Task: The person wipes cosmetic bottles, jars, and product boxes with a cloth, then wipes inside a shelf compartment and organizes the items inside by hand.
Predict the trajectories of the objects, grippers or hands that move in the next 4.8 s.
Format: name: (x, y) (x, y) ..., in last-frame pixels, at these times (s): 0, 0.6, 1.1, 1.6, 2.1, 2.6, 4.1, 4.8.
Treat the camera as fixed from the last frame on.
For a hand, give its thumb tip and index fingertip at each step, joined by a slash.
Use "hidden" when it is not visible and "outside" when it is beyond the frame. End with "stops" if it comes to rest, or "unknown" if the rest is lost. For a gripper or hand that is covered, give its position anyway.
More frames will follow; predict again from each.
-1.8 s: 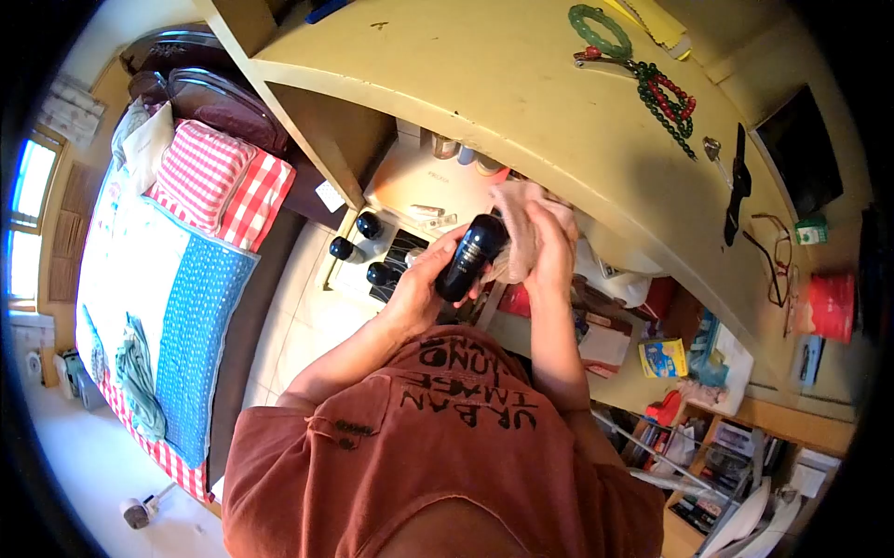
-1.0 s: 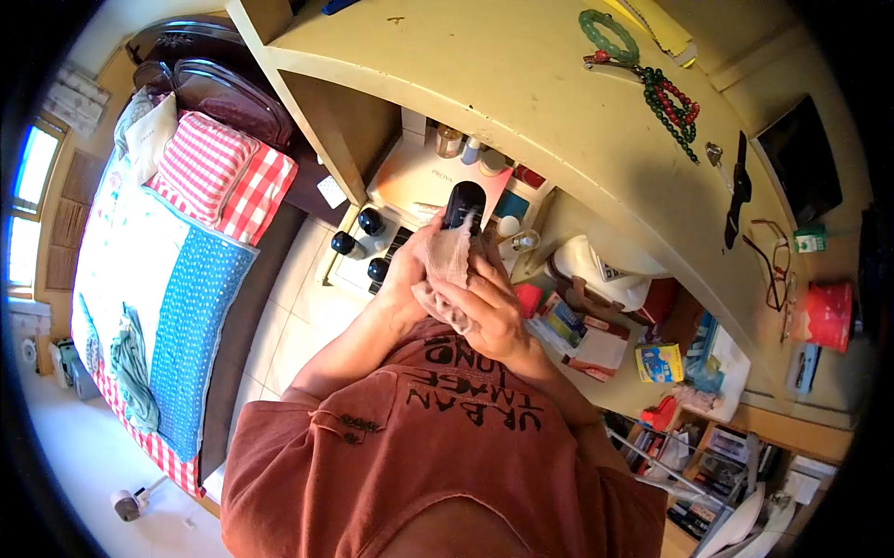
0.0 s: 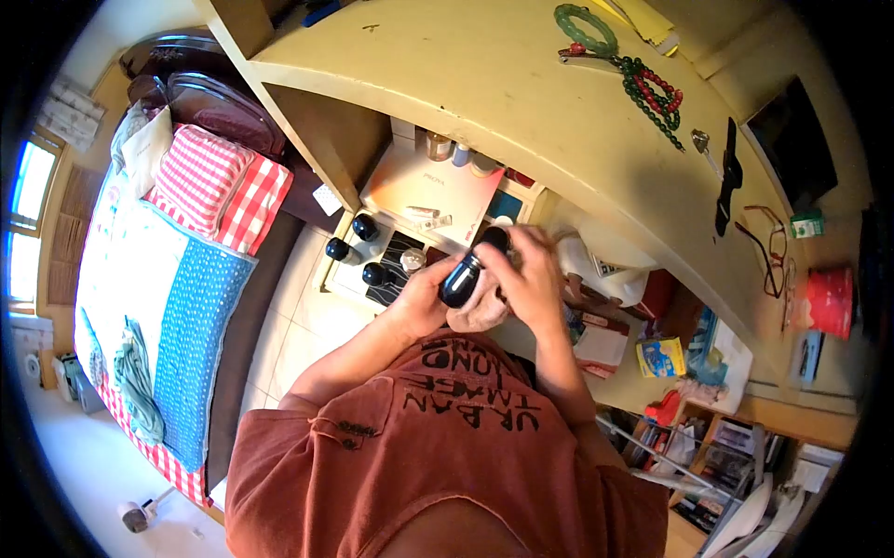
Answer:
dark blue cosmetic bottle: (472, 268) (527, 259) (521, 245) (521, 246) (503, 254) (488, 278) stops
pinkish-beige cloth: (478, 304) (456, 267) (478, 277) (476, 271) (464, 289) (453, 295) (430, 288) (437, 283)
left hand: (456, 257)/(479, 257) (433, 239)/(454, 233) (477, 272)/(489, 261) (470, 257)/(485, 248) (451, 249)/(478, 248) (448, 262)/(471, 261) (406, 253)/(432, 256) (415, 256)/(438, 256)
right hand: (487, 247)/(503, 230) (539, 236)/(533, 227) (529, 235)/(525, 222) (540, 227)/(536, 214) (481, 260)/(510, 231) (460, 286)/(487, 261) (499, 290)/(502, 268) (476, 285)/(486, 250)

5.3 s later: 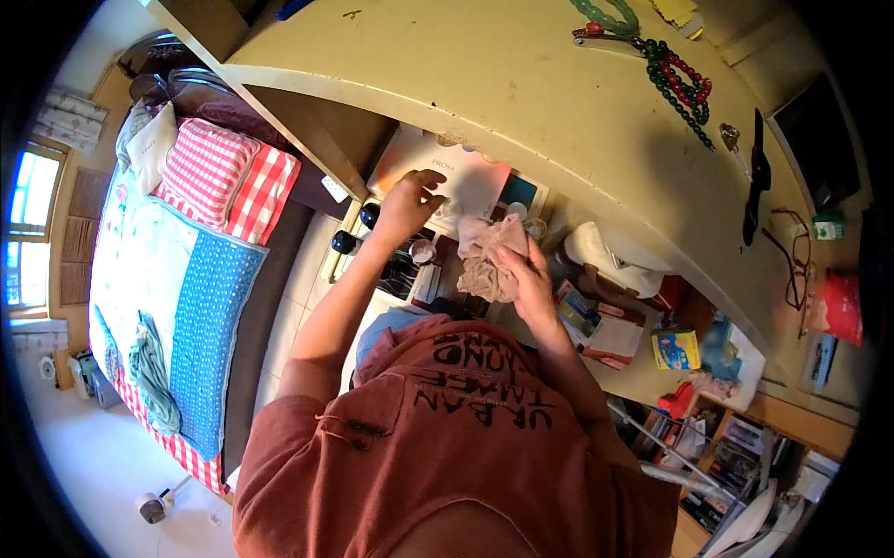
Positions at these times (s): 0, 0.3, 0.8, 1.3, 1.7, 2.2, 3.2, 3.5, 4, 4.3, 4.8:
pinkish-beige cloth: (490, 257) (488, 268) (489, 258) (492, 230) (500, 244) (494, 253) (494, 268) (501, 274) stops
small white cosmetic tube: (439, 201) (443, 202) (449, 203) (475, 271) (470, 242) (473, 243) (470, 270) (425, 207) hidden hidden hidden
left hand: (441, 200)/(441, 181) (434, 203)/(433, 193) (451, 204)/(452, 197) (474, 258)/(486, 257) (466, 243)/(473, 217) (466, 246)/(467, 225) (475, 270)/(485, 259) (428, 209)/(428, 201) (442, 235)/(445, 232) (434, 214)/(436, 212) (443, 210)/(437, 200)
right hand: (502, 251)/(503, 226) (498, 263)/(498, 242) (505, 249)/(504, 230) (485, 238)/(493, 216) (506, 249)/(507, 219) (499, 245)/(502, 230) (498, 271)/(501, 249) (507, 272)/(515, 243) stops

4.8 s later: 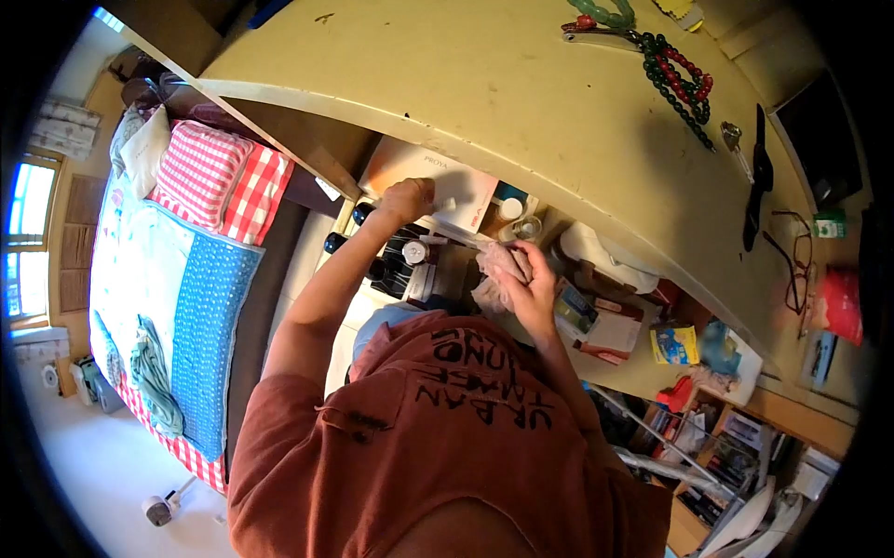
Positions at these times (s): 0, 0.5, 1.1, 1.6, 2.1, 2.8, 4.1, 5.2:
pinkish-beige cloth: (499, 275) (494, 278) (495, 283) (501, 274) (494, 262) (481, 284) (419, 292) (424, 275)
yellow jar with silver lid: hidden hidden hidden (490, 187) (457, 246) (450, 258) (454, 280) (455, 279)
left hand: (436, 208)/(429, 198) (456, 179)/(452, 165) (491, 175)/(492, 158) (486, 204)/(487, 170) (472, 277)/(480, 228) (457, 274)/(468, 225) (402, 276)/(419, 238) (418, 262)/(430, 236)
right hand: (501, 271)/(509, 246) (495, 281)/(505, 253) (491, 284)/(502, 262) (515, 278)/(517, 255) (483, 264)/(504, 221) (497, 247)/(491, 228) (446, 296)/(477, 236) (454, 298)/(477, 245)

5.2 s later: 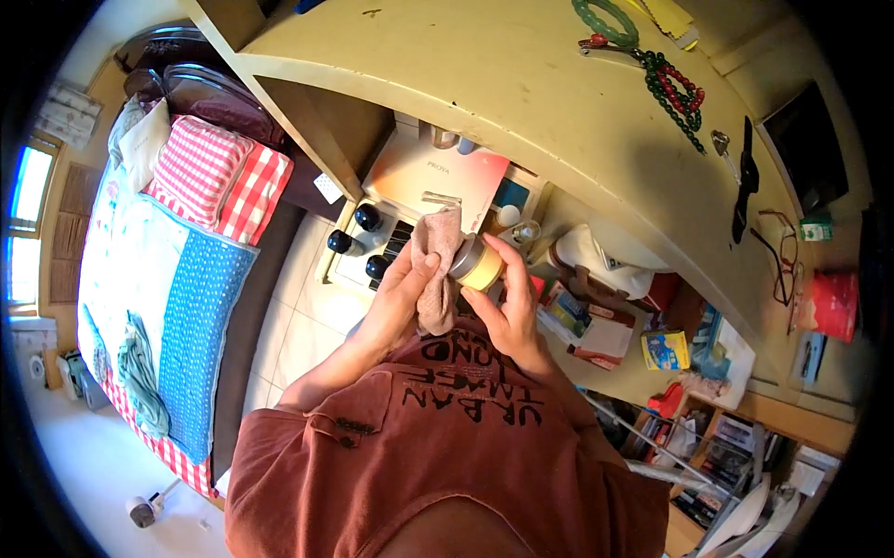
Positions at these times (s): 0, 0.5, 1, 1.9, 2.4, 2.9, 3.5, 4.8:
pinkish-beige cloth: (436, 268) (436, 283) (428, 277) (456, 253) (426, 291) (428, 291) (438, 274) (422, 274)
yellow jar with silver lid: (476, 264) (467, 262) (457, 279) (475, 287) (457, 271) (458, 277) (474, 275) (516, 204)
left hand: (432, 254)/(442, 231) (418, 242)/(455, 233) (420, 242)/(448, 242) (459, 276)/(455, 235) (432, 248)/(460, 224) (428, 255)/(458, 254) (452, 272)/(459, 258) (438, 269)/(439, 255)
right hand: (465, 290)/(488, 240) (452, 288)/(485, 242) (449, 303)/(466, 248) (460, 288)/(476, 248) (447, 286)/(470, 243) (456, 302)/(471, 246) (467, 283)/(481, 242) (520, 212)/(522, 189)

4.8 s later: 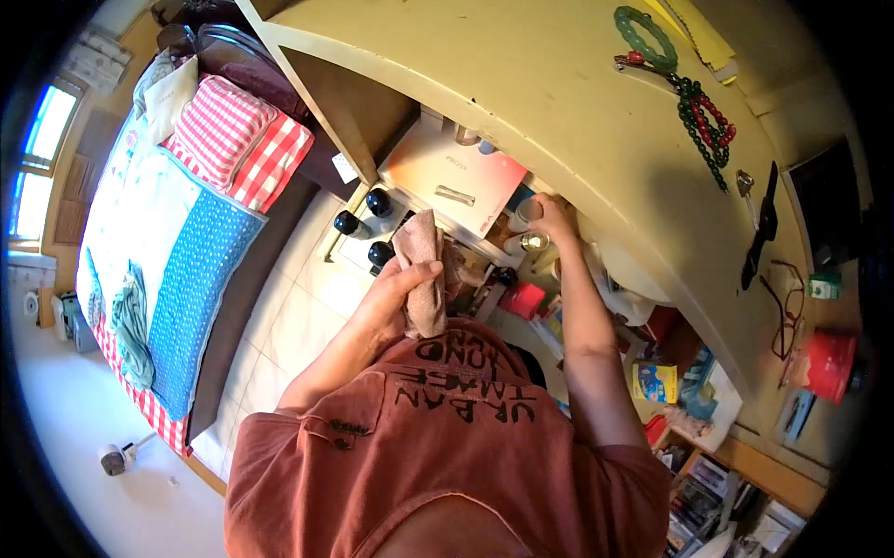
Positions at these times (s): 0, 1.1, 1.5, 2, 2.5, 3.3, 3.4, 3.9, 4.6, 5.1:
pinkish-beige cloth: (422, 268) (435, 123) (426, 142) (411, 173) (390, 219) (394, 232) (388, 222) (398, 226) (408, 215) (411, 212)
red and white product box: hidden hidden hidden hidden (446, 260) (446, 271) (443, 273) (446, 278) (438, 283) (461, 243)
left hand: (438, 266)/(442, 251) (440, 143)/(432, 111) (432, 111)/(440, 91) (411, 124)/(416, 103) (403, 258)/(424, 204) (422, 272)/(440, 197) (415, 275)/(438, 200) (425, 247)/(438, 221) (429, 226)/(431, 205) (430, 235)/(417, 159)
right hand: (533, 220)/(538, 197) (467, 232)/(477, 201) (491, 270)/(498, 241) (475, 280)/(481, 254) (439, 283)/(449, 230) (435, 300)/(461, 233) (433, 302)/(459, 231) (435, 315)/(455, 259) (439, 324)/(458, 260) (445, 278)/(476, 222)

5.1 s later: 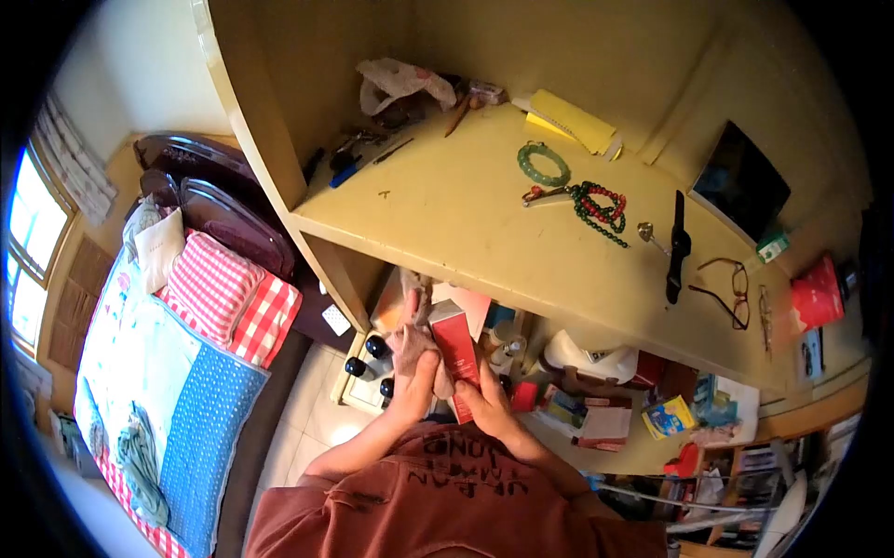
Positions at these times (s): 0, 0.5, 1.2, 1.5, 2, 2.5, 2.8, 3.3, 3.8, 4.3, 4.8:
pinkish-beige cloth: (416, 342) (450, 343) (452, 363) (438, 323) (461, 366) (433, 377) (372, 401) (302, 278) (411, 150) (495, 265) (493, 285)
red and white product box: (455, 357) (485, 338) (485, 344) (465, 350) (501, 339) (469, 338) (420, 383) (468, 217) (480, 216) (463, 190) (459, 203)
left hand: (434, 354)/(411, 304) (475, 393)/(476, 362) (457, 387)/(474, 349) (455, 337)/(457, 294) (471, 390)/(472, 347) (451, 378)/(442, 331) (388, 407)/(381, 363) (330, 293)/(289, 214) (426, 170)/(423, 147) (539, 300)/(565, 234) (504, 301)/(518, 246)
right hand: (451, 384)/(462, 340) (500, 330)/(476, 313) (506, 329)/(487, 314) (472, 351)/(470, 325) (521, 322)/(513, 303) (471, 340)/(474, 314) (435, 398)/(438, 340) (468, 202)/(461, 177) (499, 278)/(507, 168) (509, 282)/(541, 155) (498, 295)/(528, 159)

